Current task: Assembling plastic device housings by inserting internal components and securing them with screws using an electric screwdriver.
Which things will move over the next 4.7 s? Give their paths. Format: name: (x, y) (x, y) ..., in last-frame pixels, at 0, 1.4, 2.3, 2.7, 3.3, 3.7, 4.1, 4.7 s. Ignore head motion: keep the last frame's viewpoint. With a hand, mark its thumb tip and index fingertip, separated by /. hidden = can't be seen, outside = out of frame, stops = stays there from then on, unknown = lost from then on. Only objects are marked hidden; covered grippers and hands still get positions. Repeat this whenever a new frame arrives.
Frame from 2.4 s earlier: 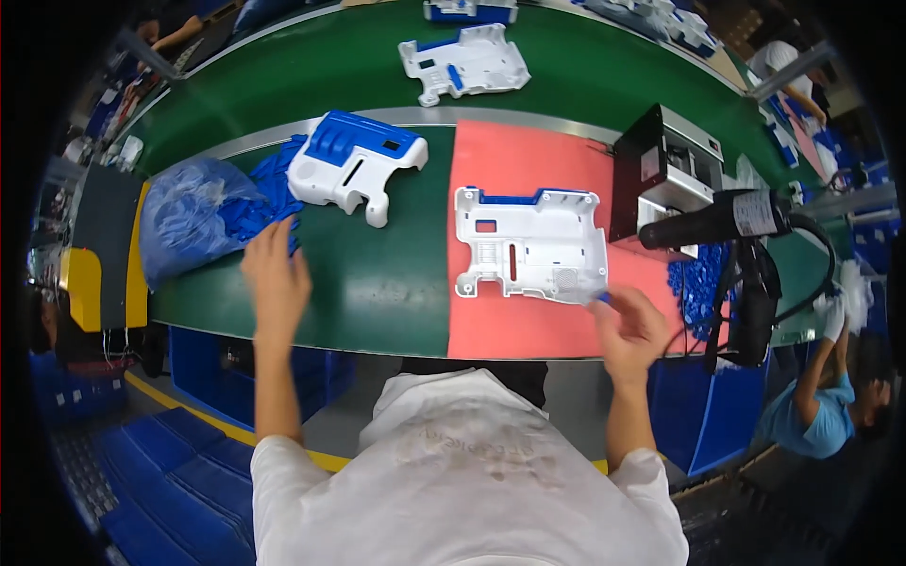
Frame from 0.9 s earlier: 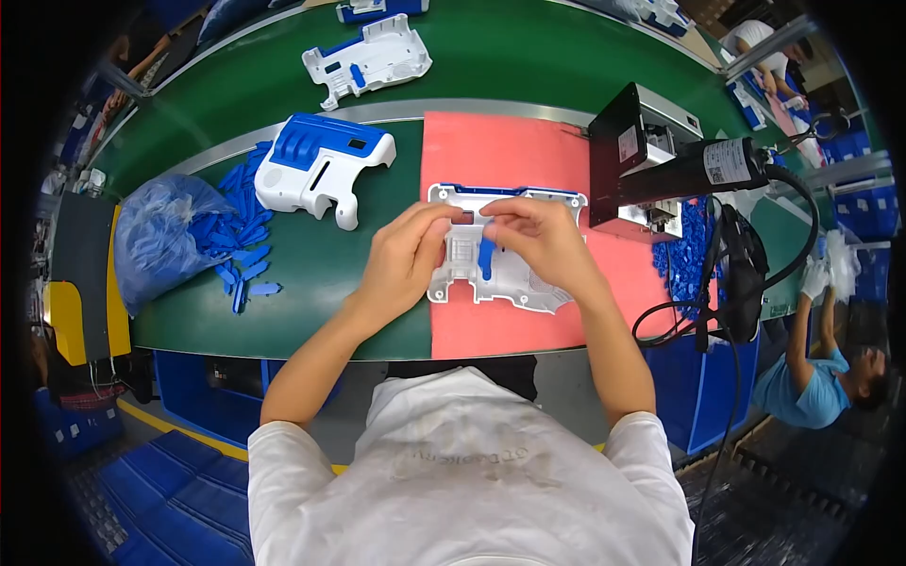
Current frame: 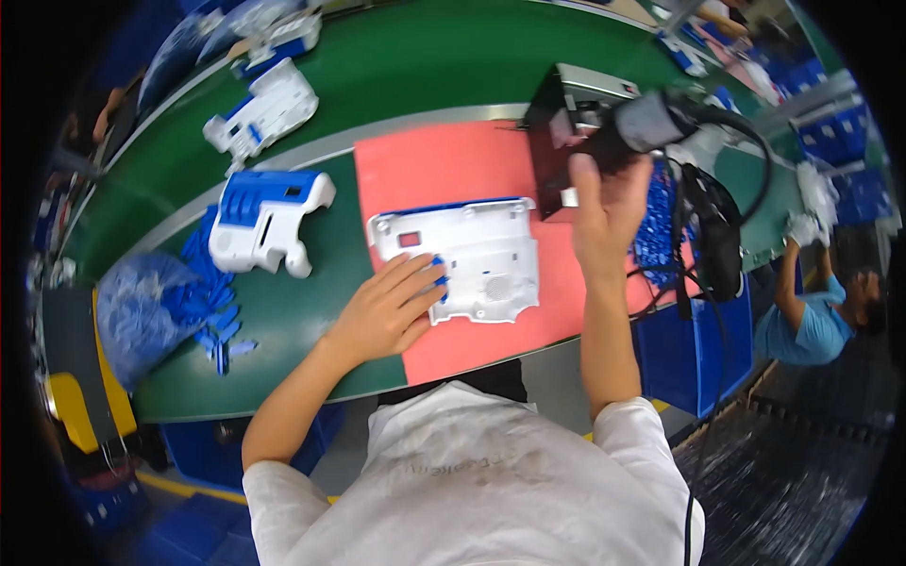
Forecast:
black electric screwdriver: (627, 133) (537, 179) (614, 191) (712, 190) (667, 208) (557, 189) (553, 196) (593, 224)
flat blue plastic strip: (439, 277) (462, 256) (462, 261) (447, 257) (458, 260) stops
left hand: (418, 322)/(435, 293) (457, 305)/(462, 274) (455, 303)/(460, 277) (439, 300)/(452, 273) (449, 300)/(460, 263) (455, 300)/(463, 249) stops
right hand: (565, 166)/(614, 131) (452, 187)/(493, 133) (538, 173)/(603, 135) (664, 161)/(724, 150) (573, 188)/(660, 137) (469, 204)/(524, 135) (471, 209)/(517, 149) (521, 210)/(590, 172)

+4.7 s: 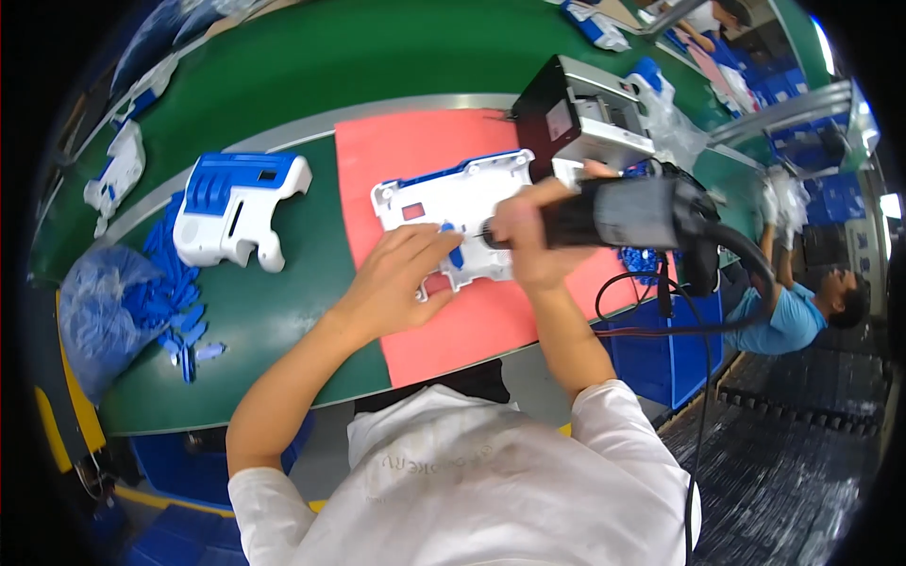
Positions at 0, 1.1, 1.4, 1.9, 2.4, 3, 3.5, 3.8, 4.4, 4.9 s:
black electric screwdriver: (602, 215) (559, 188) (546, 195) (540, 224) (713, 188) (612, 238) (580, 228) (577, 238) (561, 268) (687, 272)
right hand: (531, 196)/(608, 162) (471, 194)/(539, 129) (460, 200)/(523, 142) (447, 222)/(484, 175) (668, 154)/(727, 151) (527, 224)/(606, 169) (494, 222)/(562, 168) (489, 231)/(551, 179) (466, 263)/(478, 253) (619, 261)/(684, 199)

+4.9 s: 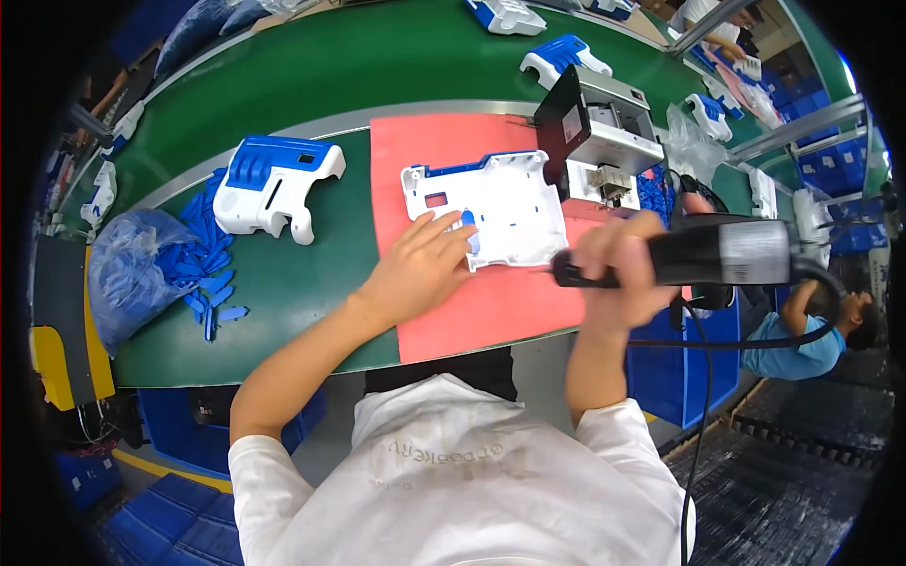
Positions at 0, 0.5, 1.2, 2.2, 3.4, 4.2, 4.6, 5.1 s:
white and blue plastic housing: (486, 211) (411, 39) (195, 114) stops
white and blue plastic housing: (563, 59) (563, 59) (542, 56) (466, 178) (476, 221) stops
black electric screwdriver: (679, 256) (665, 238) (678, 174) stops
flat blue plastic strip: (470, 232) (400, 162) (305, 78) (305, 78) (305, 78) (305, 78) (305, 78) hidden
flat blue plastic strip: (232, 313) (232, 313) (232, 313) (232, 313) (244, 314) (400, 237) (442, 201) (457, 237)
left hand: (466, 275)/(467, 238) (362, 71)/(344, 77) (527, 87)/(510, 43) (422, 218)/(436, 179) (243, 324)/(238, 310) (396, 249)/(390, 232) (430, 207)/(434, 195) (430, 285)/(449, 244)
right hand: (613, 242)/(680, 191) (590, 240)/(627, 208) (580, 213)/(618, 208) (651, 206)/(654, 202) (458, 248)/(456, 241) (460, 255)/(453, 241) (454, 212)/(446, 184) (463, 232)/(457, 218)

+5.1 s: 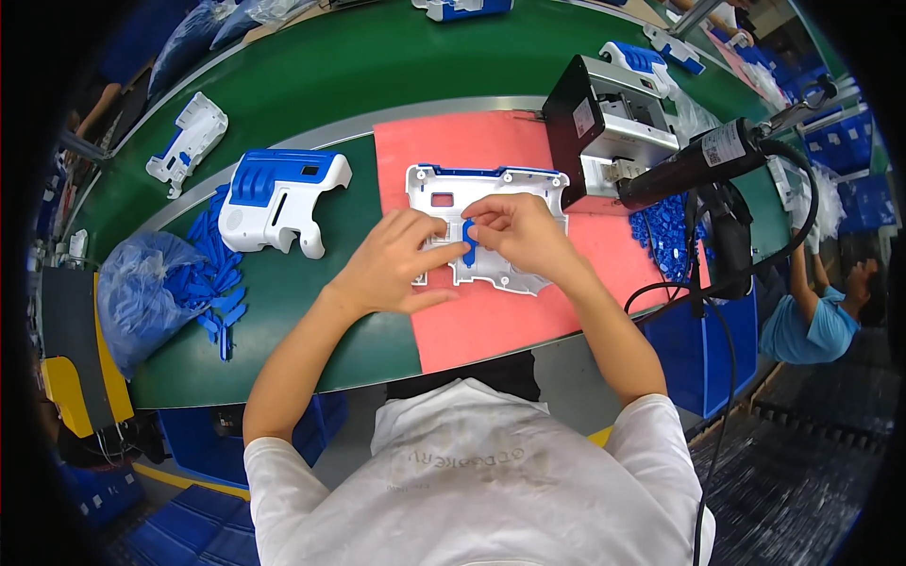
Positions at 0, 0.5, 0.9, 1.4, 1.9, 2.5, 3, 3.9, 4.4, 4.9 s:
black electric screwdriver: (691, 166) (691, 166) (754, 213) (719, 192) (578, 156) (544, 152) (752, 213) (587, 157) (582, 177) (575, 197)
left hand: (444, 292)/(460, 250) (442, 280)/(465, 253) (443, 285)/(466, 256) (457, 281)/(474, 249) (465, 285)/(482, 251) (469, 283)/(479, 253) (459, 283)/(476, 254) (470, 287)/(487, 227) (471, 289)/(486, 239) (469, 289)/(482, 238)
right hand: (474, 235)/(467, 221) (644, 188)/(702, 183) (702, 168)/(758, 166) (653, 166)/(705, 137) (496, 162)/(548, 110) (472, 169)/(509, 126) (719, 164)/(714, 174) (506, 177)/(557, 120) (499, 190)/(545, 138) (488, 208)/(527, 163)

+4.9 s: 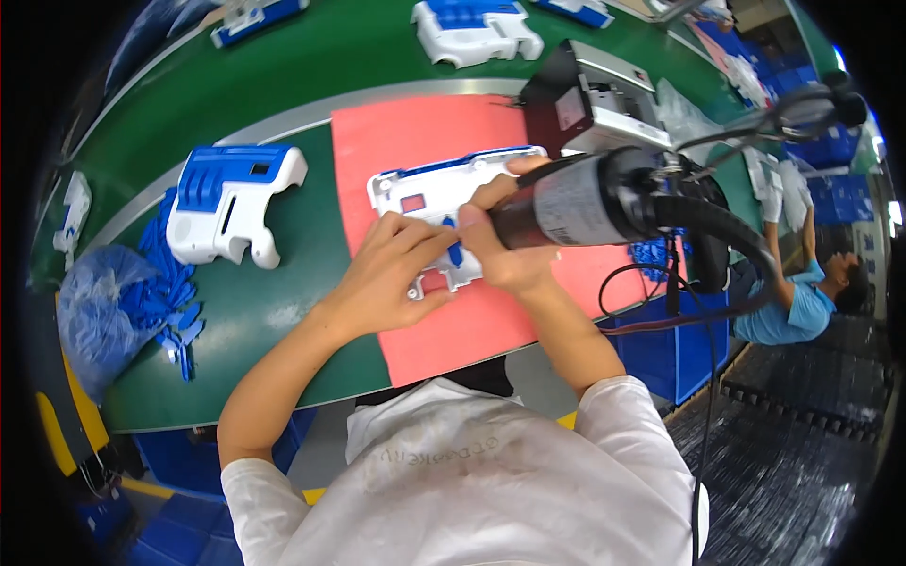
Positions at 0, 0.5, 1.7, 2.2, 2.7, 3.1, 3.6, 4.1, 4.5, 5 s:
black electric screwdriver: (566, 205) (719, 182) (567, 213) (575, 216) (574, 222) (560, 213) (716, 173) (628, 211) (587, 215) (583, 289)
flat blue plastic strip: (453, 242) (432, 242) (465, 242) (472, 240) (472, 243) (455, 240) (435, 238) (451, 232) (461, 231) (464, 236)
left hand: (439, 294)/(453, 239) (436, 297)/(452, 245) (440, 307)/(445, 238) (442, 302)/(450, 237) (440, 300)/(448, 240) (440, 297)/(449, 236) (437, 292)/(448, 245) (445, 292)/(465, 253) (453, 296)/(460, 263) (450, 298)/(449, 261)
right hand: (463, 210)/(511, 162) (674, 147)/(722, 138) (457, 209)/(493, 152) (468, 207)/(530, 151) (461, 217)/(504, 170) (457, 210)/(499, 166) (670, 145)/(719, 134) (528, 212)/(597, 146) (475, 233)/(508, 189) (469, 273)/(500, 242)

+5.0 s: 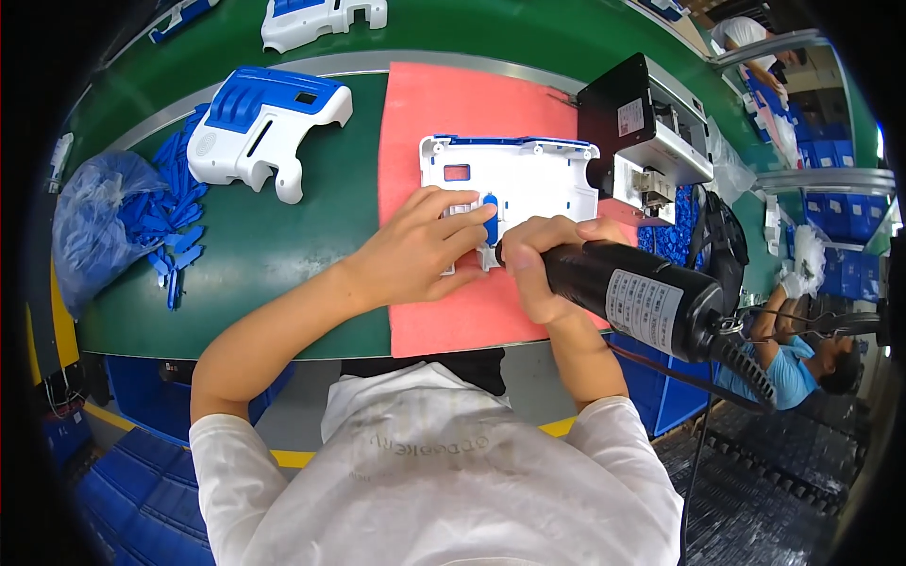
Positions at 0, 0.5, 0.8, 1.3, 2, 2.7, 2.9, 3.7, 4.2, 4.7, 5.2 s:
white and blue plastic housing: (508, 192) (508, 183) (482, 77) (394, 15) stops
white and blue plastic housing: (323, 20) (323, 20) (323, 20) (323, 20) outside (477, 224) stops
black electric screwdriver: (623, 290) (739, 281) (746, 266) (709, 161) stops
flat blue plastic strip: (491, 221) (483, 202) (439, 118) (386, 30) stops
flat blue plastic strip: hidden hidden hidden hidden hidden hidden (198, 239) (236, 231) (433, 217) (456, 244) (454, 239)
small blue plastic button: hidden hidden hidden hidden hidden hidden (678, 239) (455, 240) (455, 252) hidden hidden
left hand: (473, 275)/(482, 237) (474, 258)/(482, 219) (452, 36)/(441, 72) outside unknown
right hand: (509, 250)/(552, 224) (694, 246)/(747, 213) (712, 247)/(724, 231) (650, 236)/(671, 222) (655, 225)/(656, 226) (670, 224)/(674, 223) (681, 242)/(678, 235) (458, 244)/(462, 233) (451, 228)/(442, 207) (465, 223)/(455, 213) (464, 220)/(456, 211)

